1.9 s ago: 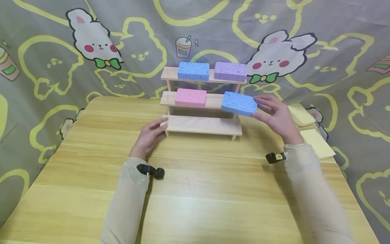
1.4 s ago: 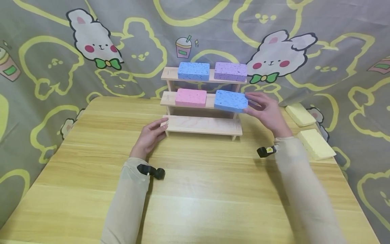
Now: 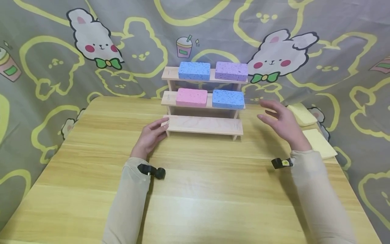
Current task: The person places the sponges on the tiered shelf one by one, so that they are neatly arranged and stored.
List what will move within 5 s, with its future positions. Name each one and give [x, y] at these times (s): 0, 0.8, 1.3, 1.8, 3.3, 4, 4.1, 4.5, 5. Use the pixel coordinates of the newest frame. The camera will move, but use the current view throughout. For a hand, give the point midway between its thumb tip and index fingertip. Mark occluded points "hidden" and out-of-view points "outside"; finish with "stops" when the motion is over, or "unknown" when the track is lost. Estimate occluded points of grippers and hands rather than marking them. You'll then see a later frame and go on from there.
yellow sponge: [321, 144] [321, 144] [321, 144] [321, 144] [315, 144] [305, 143] [304, 143] [295, 145] [285, 140]
right hand: [261, 108] [280, 121] [299, 130] [317, 137] [326, 149] [319, 146] [317, 146] [306, 147] [297, 143]

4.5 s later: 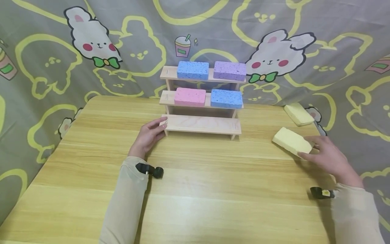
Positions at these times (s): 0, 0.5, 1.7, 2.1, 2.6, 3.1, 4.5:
yellow sponge: [292, 143] [283, 138] [258, 132] [252, 131] [240, 130] [229, 129] [205, 124]
right hand: [304, 146] [294, 142] [269, 136] [263, 134] [252, 132] [240, 130] [216, 125]

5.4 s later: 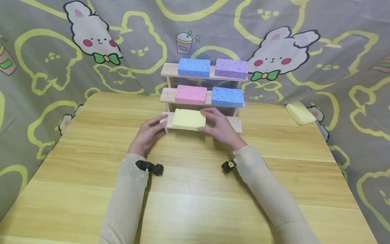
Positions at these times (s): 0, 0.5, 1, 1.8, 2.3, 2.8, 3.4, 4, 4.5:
right hand: [199, 119] [204, 120] [215, 123] [230, 127] [242, 127] [255, 128] [281, 128] [303, 124] [309, 120]

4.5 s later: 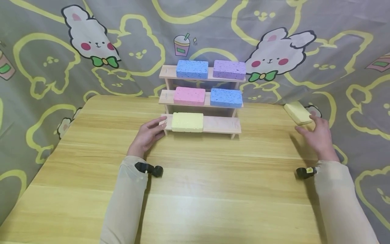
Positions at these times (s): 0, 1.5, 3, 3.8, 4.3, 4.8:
yellow sponge: [299, 113] [298, 112] [298, 118] [293, 124] [288, 126] [285, 128]
right hand: [307, 120] [305, 118] [312, 122] [307, 127] [302, 127] [300, 128]

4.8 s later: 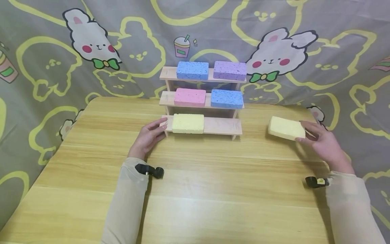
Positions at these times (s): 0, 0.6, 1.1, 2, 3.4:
yellow sponge: [286, 129] [285, 128] [281, 129] [263, 129] [233, 126]
right hand: [302, 129] [301, 131] [296, 132] [278, 131] [246, 127]

